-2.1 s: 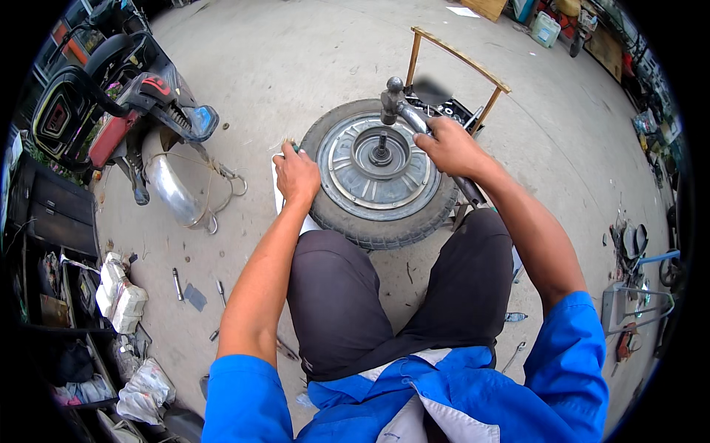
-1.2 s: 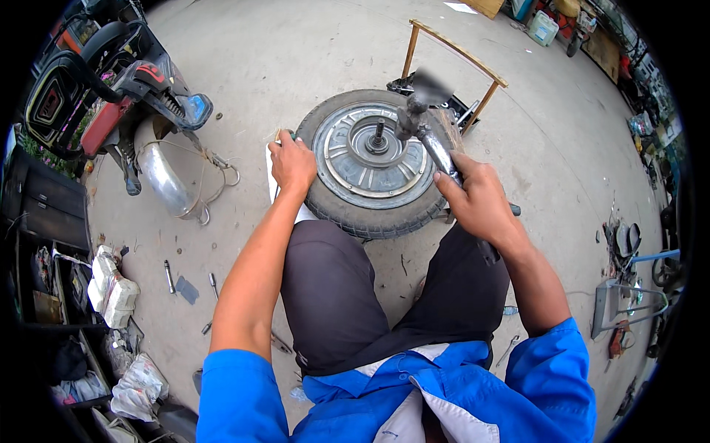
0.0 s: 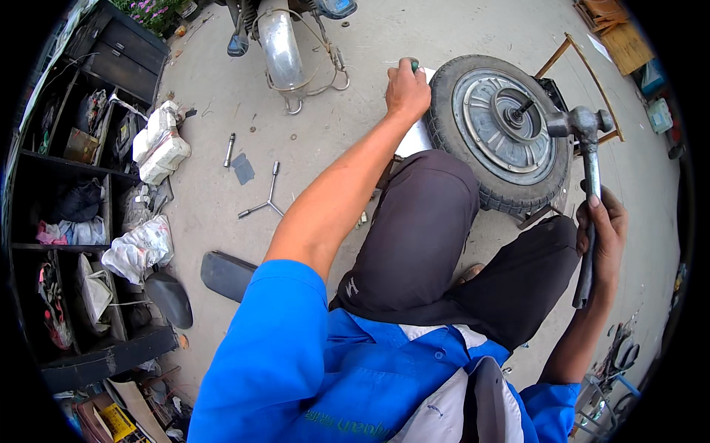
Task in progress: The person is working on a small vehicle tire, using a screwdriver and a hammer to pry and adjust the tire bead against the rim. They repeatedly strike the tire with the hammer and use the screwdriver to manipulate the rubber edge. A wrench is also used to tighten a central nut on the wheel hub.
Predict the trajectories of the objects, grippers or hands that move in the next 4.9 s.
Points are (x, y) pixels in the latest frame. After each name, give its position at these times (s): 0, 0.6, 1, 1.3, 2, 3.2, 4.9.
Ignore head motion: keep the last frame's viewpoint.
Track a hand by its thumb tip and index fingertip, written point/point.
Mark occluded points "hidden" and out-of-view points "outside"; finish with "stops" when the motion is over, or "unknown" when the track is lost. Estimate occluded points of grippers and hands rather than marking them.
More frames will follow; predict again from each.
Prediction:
ball-peen hammer with metal handle: (590, 188) (540, 349) (521, 340) (507, 334) (476, 320) (483, 320) hidden
green and black screwdriver: (414, 68) (319, 239) (321, 256) hidden hidden hidden hidden
silver adjustable wrench: (496, 378) (496, 378) (496, 378) (496, 378) (496, 378) (495, 374) (554, 135)
left hand: (420, 72)/(409, 66) (319, 234)/(321, 235) (320, 254)/(320, 253) (311, 253)/(306, 248) (316, 227)/(312, 222) (379, 111)/(373, 107) (454, 81)/(432, 66)
right hand: (594, 195)/(583, 189) (547, 308)/(542, 305) (518, 309)/(510, 307) (507, 309)/(498, 308) (483, 328)/(479, 330) (483, 374)/(479, 377) (547, 136)/(544, 153)

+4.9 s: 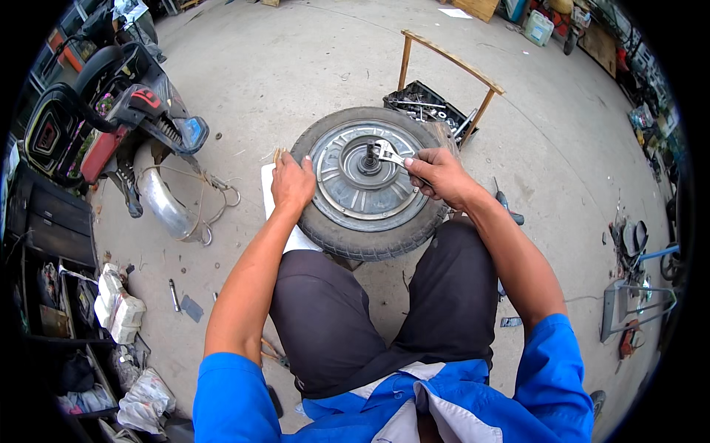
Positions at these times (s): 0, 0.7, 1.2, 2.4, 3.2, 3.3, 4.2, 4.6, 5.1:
silver adjustable wrench: (402, 162) (395, 164) (371, 173) (397, 159) (384, 170) (391, 168) (388, 169) (372, 171) (393, 166)
right hand: (405, 160)/(411, 176) (400, 163)/(406, 178) (371, 173)/(361, 187) (395, 163)/(403, 181) (376, 176)/(382, 190) (385, 174)/(393, 187) (382, 175)/(385, 186) (362, 171)/(361, 186) (389, 178)/(399, 186)

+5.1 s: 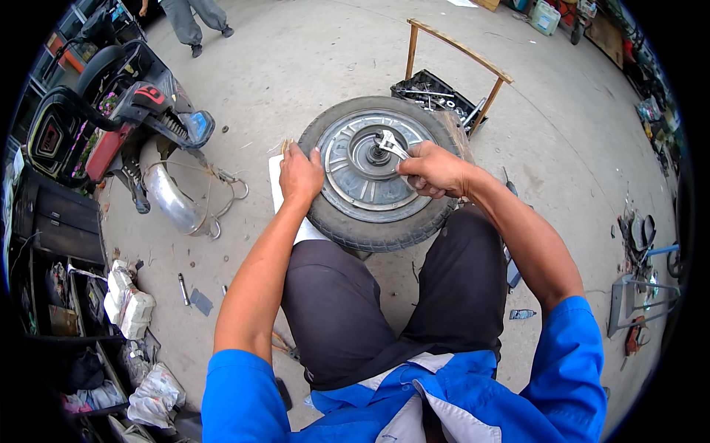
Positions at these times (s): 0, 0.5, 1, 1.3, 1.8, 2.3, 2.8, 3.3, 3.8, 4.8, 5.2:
silver adjustable wrench: (403, 155) (402, 152) (387, 158) (380, 158) (396, 157) (401, 152) (385, 156) (384, 156) (406, 147) (381, 151) (394, 153)
right hand: (399, 168)/(409, 176) (398, 156)/(415, 168) (381, 160)/(381, 175) (372, 159)/(369, 175) (390, 170)/(398, 179) (395, 160)/(404, 170) (376, 160)/(376, 174) (374, 160)/(377, 172) (406, 159)/(418, 165) (375, 153)/(371, 165) (384, 157)/(390, 168)

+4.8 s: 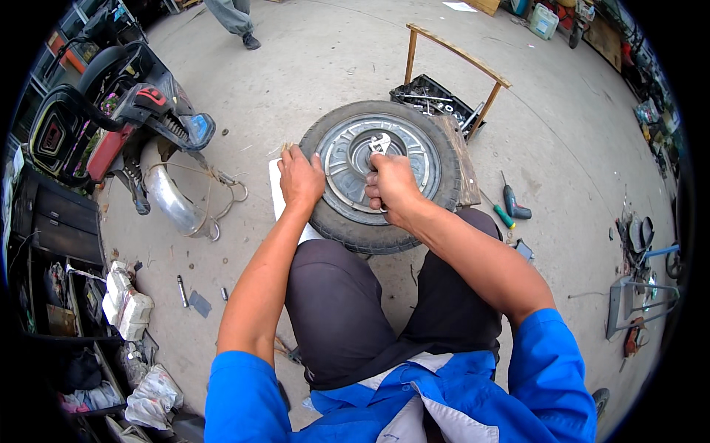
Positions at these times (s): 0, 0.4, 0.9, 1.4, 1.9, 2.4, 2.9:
silver adjustable wrench: (379, 155) (391, 157) (403, 149) (402, 166) (403, 154) (402, 154) (377, 160)
right hand: (373, 157)/(370, 169) (382, 161)/(388, 172) (394, 160)/(411, 168) (394, 167)/(407, 182) (392, 159)/(408, 174) (394, 154)/(403, 166) (373, 156)/(369, 170)

